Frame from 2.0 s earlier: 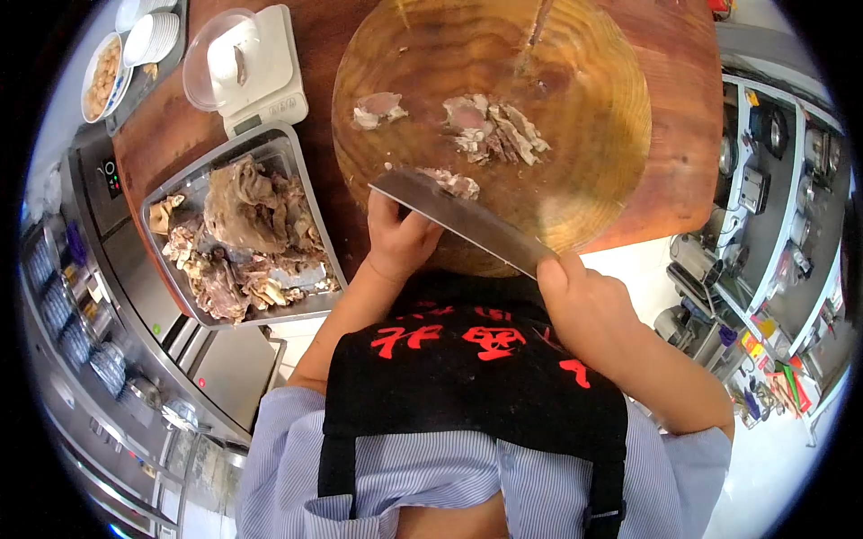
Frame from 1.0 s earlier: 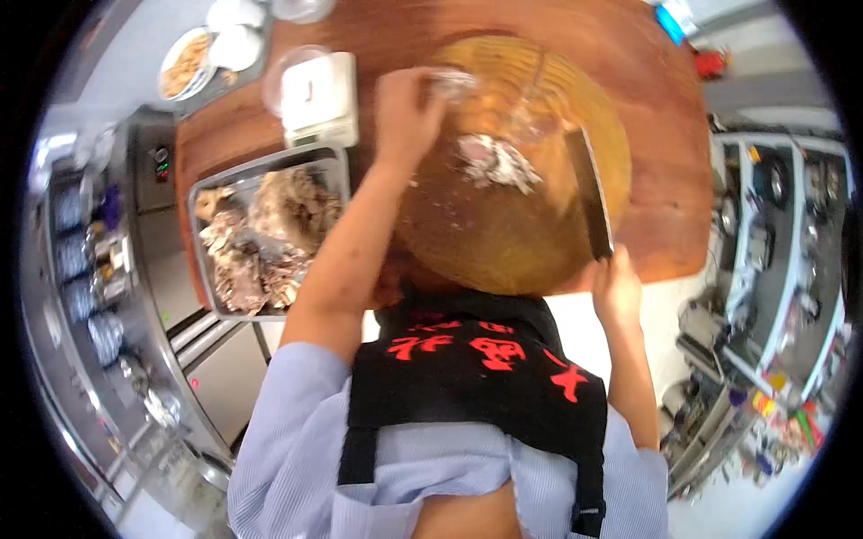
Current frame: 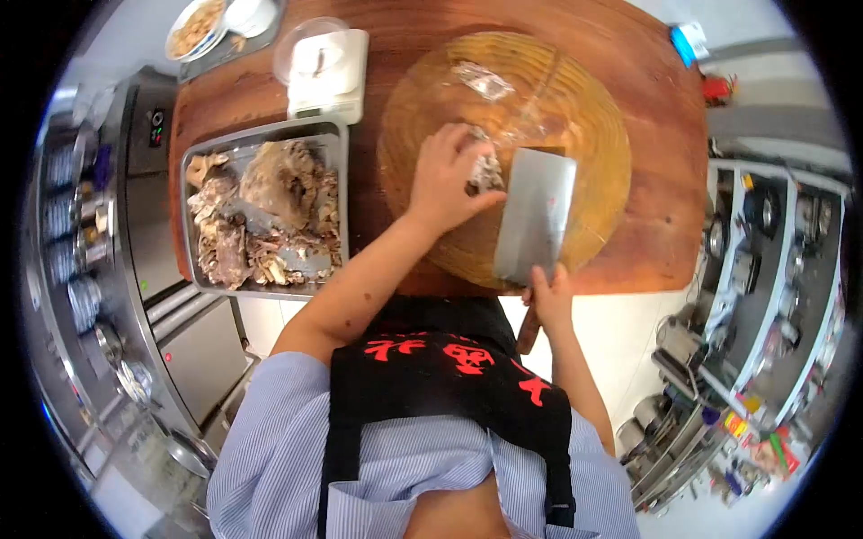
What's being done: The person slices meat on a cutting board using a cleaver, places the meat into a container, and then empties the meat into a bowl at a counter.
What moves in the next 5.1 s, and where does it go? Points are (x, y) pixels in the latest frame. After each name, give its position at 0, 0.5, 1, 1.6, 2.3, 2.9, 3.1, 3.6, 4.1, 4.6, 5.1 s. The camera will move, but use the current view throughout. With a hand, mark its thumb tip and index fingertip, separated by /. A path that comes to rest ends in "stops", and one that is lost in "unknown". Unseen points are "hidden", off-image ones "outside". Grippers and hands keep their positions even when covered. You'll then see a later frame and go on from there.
steel cleaver: (535, 220) (364, 129) (462, 129) (494, 188) (504, 183) (505, 182) (506, 182) (494, 183) (472, 180) (469, 205) (459, 191)
large chunk of cooked meat: (280, 181) (280, 181) (280, 181) (294, 174) (294, 169) (284, 177) stops
round brown piece of offal: hidden hidden hidden hidden hidden hidden (232, 206) (434, 197) (430, 181) stops
pile of pink and white meat slices: (480, 164) (350, 72) (312, 55) stops
left hand: (496, 192)/(487, 144) (357, 70)/(330, 47) (279, 116)/(250, 105) (251, 174)/(262, 173) (259, 190)/(251, 185) (206, 196)/(192, 181) (215, 221)/(242, 183) (428, 182)/(438, 190) (436, 205)/(416, 161) (447, 194)/(429, 159) (444, 193)/(427, 155)
right hand: (534, 269)/(537, 272) (382, 160)/(390, 160) (486, 192)/(493, 187) (520, 244)/(532, 244) (526, 242)/(538, 239) (528, 241)/(539, 237) (530, 238)/(540, 231) (535, 248)/(536, 236) (526, 249)/(521, 225) (545, 262)/(540, 239) (534, 236)/(531, 223)

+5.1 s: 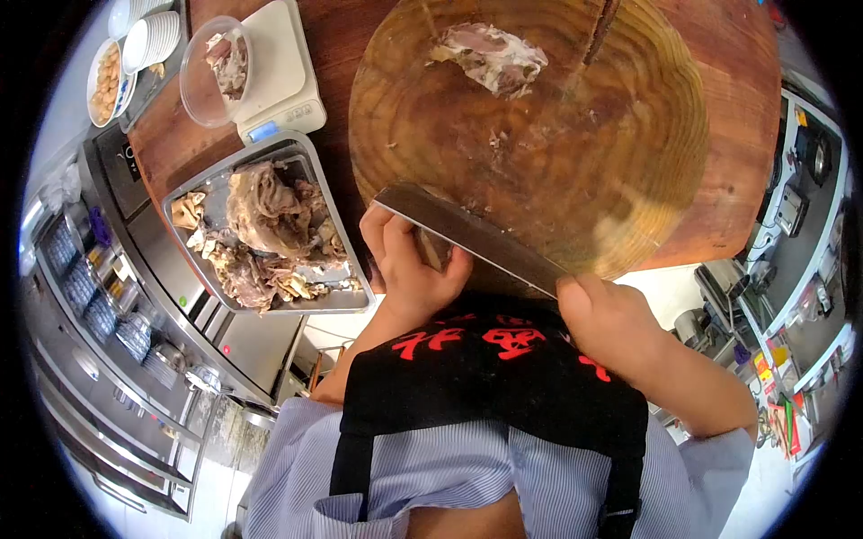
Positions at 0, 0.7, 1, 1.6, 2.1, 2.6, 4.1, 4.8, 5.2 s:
steel cleaver: (475, 240) (461, 257) (474, 258) (428, 213) (472, 216) (492, 215) (489, 233) (523, 223) (537, 223)
large chunk of cooked meat: (270, 208) (270, 208) (270, 208) (270, 208) (270, 208) (270, 208) (309, 306) (424, 241) (419, 233)
round brown piece of offal: (426, 232) (425, 240) (432, 240) (442, 250) (402, 227) (191, 221) (210, 228) stops
left hand: (455, 237)/(421, 201) (455, 249)/(421, 219) (456, 250)/(420, 214) (458, 247)/(425, 221) (414, 275)/(359, 267) (186, 236)/(170, 246) (257, 349)/(259, 288) (379, 273)/(380, 221) (378, 260)/(327, 229)
right hand: (571, 308)/(569, 292) (562, 320)/(559, 296) (580, 331)/(578, 308) (530, 269)/(528, 255) (551, 287)/(552, 275) (541, 290)/(541, 277) (551, 294)/(550, 284) (575, 292)/(582, 285) (585, 304)/(589, 287)

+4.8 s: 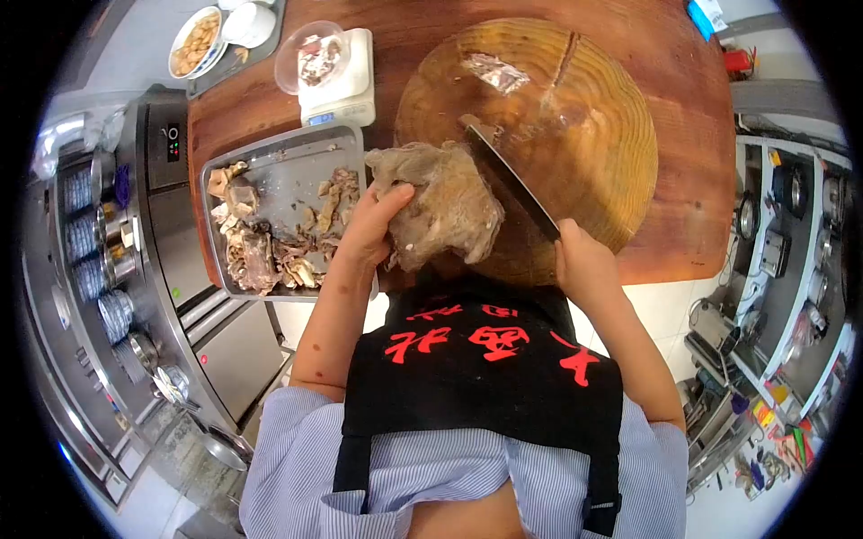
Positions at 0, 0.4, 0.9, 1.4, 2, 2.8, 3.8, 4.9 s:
steel cleaver: (515, 185) (524, 177) (490, 196) (480, 195) (418, 129) (477, 176) (478, 181) (505, 158)
large chunk of cooked meat: (438, 202) (435, 199) (439, 191) (433, 184) (427, 199) (429, 196) (283, 196) (283, 196)
left hand: (407, 188)/(410, 170) (403, 198)/(369, 169) (451, 188)/(452, 162) (450, 188)/(451, 165) (450, 186)/(448, 156) (403, 217)/(386, 199) (221, 170)/(220, 169) (468, 201)/(466, 190)
right hand: (561, 245)/(565, 236) (569, 244)/(570, 229) (551, 261)/(548, 236) (544, 256)/(541, 236) (491, 185)/(489, 175) (518, 234)/(517, 217) (506, 245)/(519, 236) (536, 234)/(546, 225)

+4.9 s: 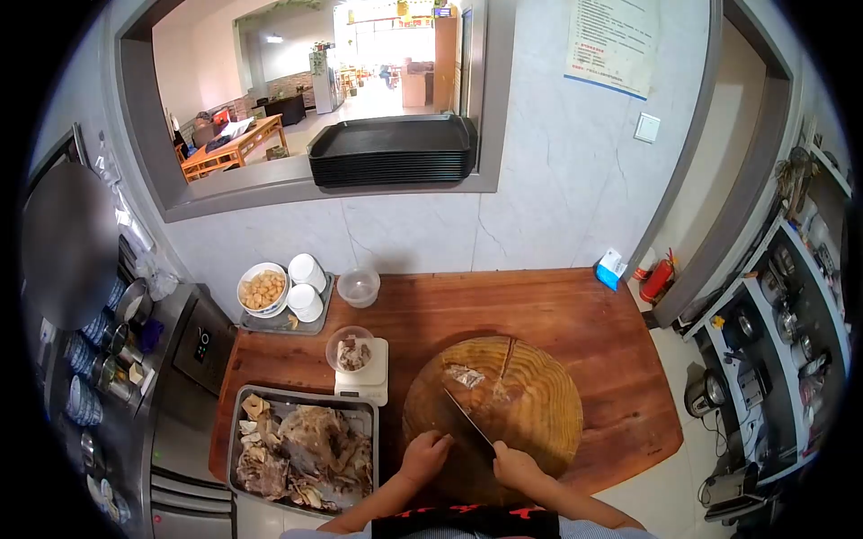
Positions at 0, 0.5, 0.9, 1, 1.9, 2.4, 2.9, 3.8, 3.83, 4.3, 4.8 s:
steel cleaver: (471, 420) (472, 454) (456, 440) (468, 445) (437, 452) (520, 436) (519, 429) stops
pink meat slices: hidden (457, 410) (457, 410) (457, 410) (457, 410) (457, 410) (457, 410) (457, 410) (457, 410) (453, 412) (345, 347)
thin brown offal slices: (457, 422) (457, 422) (457, 422) (457, 422) (457, 422) (456, 428) (353, 348) (363, 352) (363, 352) hidden hidden
left hand: (450, 446)/(448, 439) (447, 448)/(445, 444) (442, 453)/(441, 448) (441, 452)/(439, 449) (278, 423)/(274, 417) (451, 444)/(449, 428) (344, 355)/(342, 349) (413, 404)/(407, 389) (429, 408)/(425, 390) (436, 416)/(435, 409) (310, 365)/(300, 356)
right hand: (495, 461)/(501, 455) (505, 485)/(508, 480) (490, 472)/(492, 467) (503, 479)/(504, 473) (481, 475)/(473, 464) (536, 470)/(542, 466) (535, 463)/(541, 457) (535, 464)/(539, 454) (535, 464)/(539, 453) (532, 465)/(537, 456) (534, 462)/(537, 449)

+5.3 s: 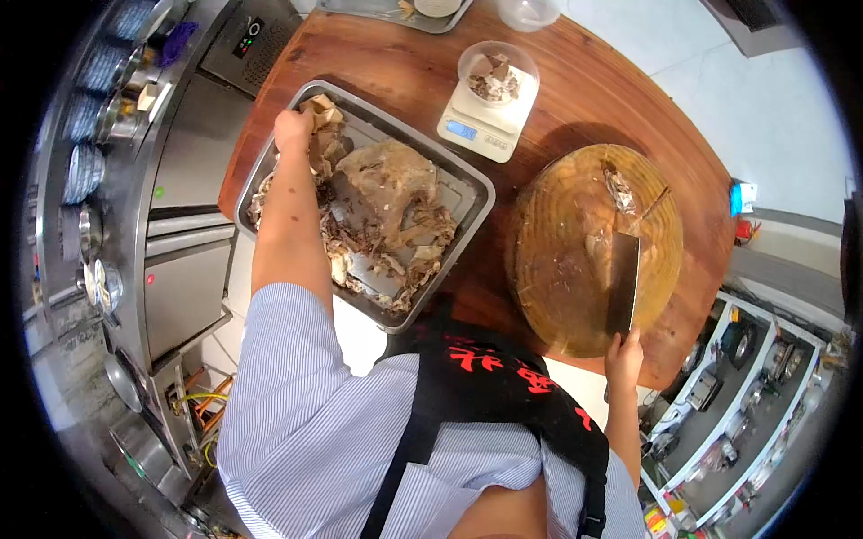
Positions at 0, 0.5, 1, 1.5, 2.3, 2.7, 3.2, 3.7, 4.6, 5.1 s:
steel cleaver: (623, 287) (620, 283) (624, 276) (595, 273) (575, 209) (588, 270) (582, 239) (600, 306) (608, 251) (609, 277)
folded beige piece of tripe: (321, 113) (353, 104) (572, 256) (575, 247) (561, 258) (561, 262) (555, 278) (551, 287) (549, 279) (509, 249)
thin tripe strips: hidden hidden hidden hidden (585, 237) (585, 237) (585, 237) (589, 244) (494, 71) (494, 71)
left hand: (308, 110)/(297, 119) (343, 98)/(339, 96) (576, 251)/(581, 229) (571, 270)/(590, 258) (553, 271)/(570, 261) (550, 271)/(572, 262) (562, 286)/(570, 268) (587, 260)/(598, 244) (553, 291)/(573, 257) (508, 267)/(509, 244)
right hand: (619, 336)/(630, 324) (618, 334)/(628, 324) (624, 326)/(631, 318) (611, 336)/(616, 320) (595, 273)/(596, 265) (608, 334)/(611, 322) (597, 302)/(603, 291) (599, 339)/(598, 339) (617, 300)/(623, 300) (610, 324)/(617, 322)

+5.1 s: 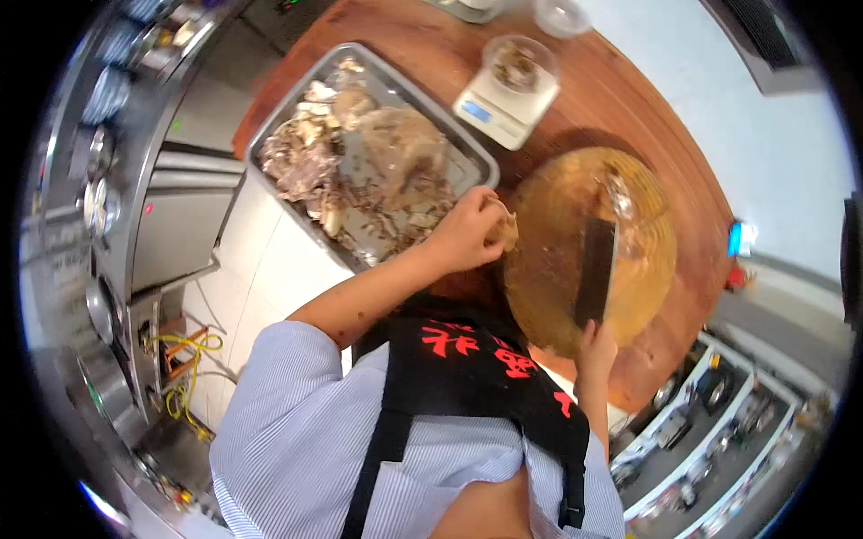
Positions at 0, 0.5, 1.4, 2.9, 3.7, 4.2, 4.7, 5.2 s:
large chunk of cooked meat: (402, 150) (402, 150) (402, 150) (402, 150) (402, 150) (402, 150) (402, 150) (419, 139)
folded beige piece of tripe: (502, 229) (345, 79) stops
dark reddish slab of meat: (307, 172) (307, 172) (307, 172) (307, 172) (349, 184) (355, 197) (348, 183) hidden
left hand: (498, 240)/(502, 217) (299, 87)/(278, 77) (312, 125)/(313, 117) (297, 159)/(297, 151) (336, 165)/(325, 140) (354, 178)/(345, 145) (391, 220)/(392, 207) (404, 130)/(366, 108)

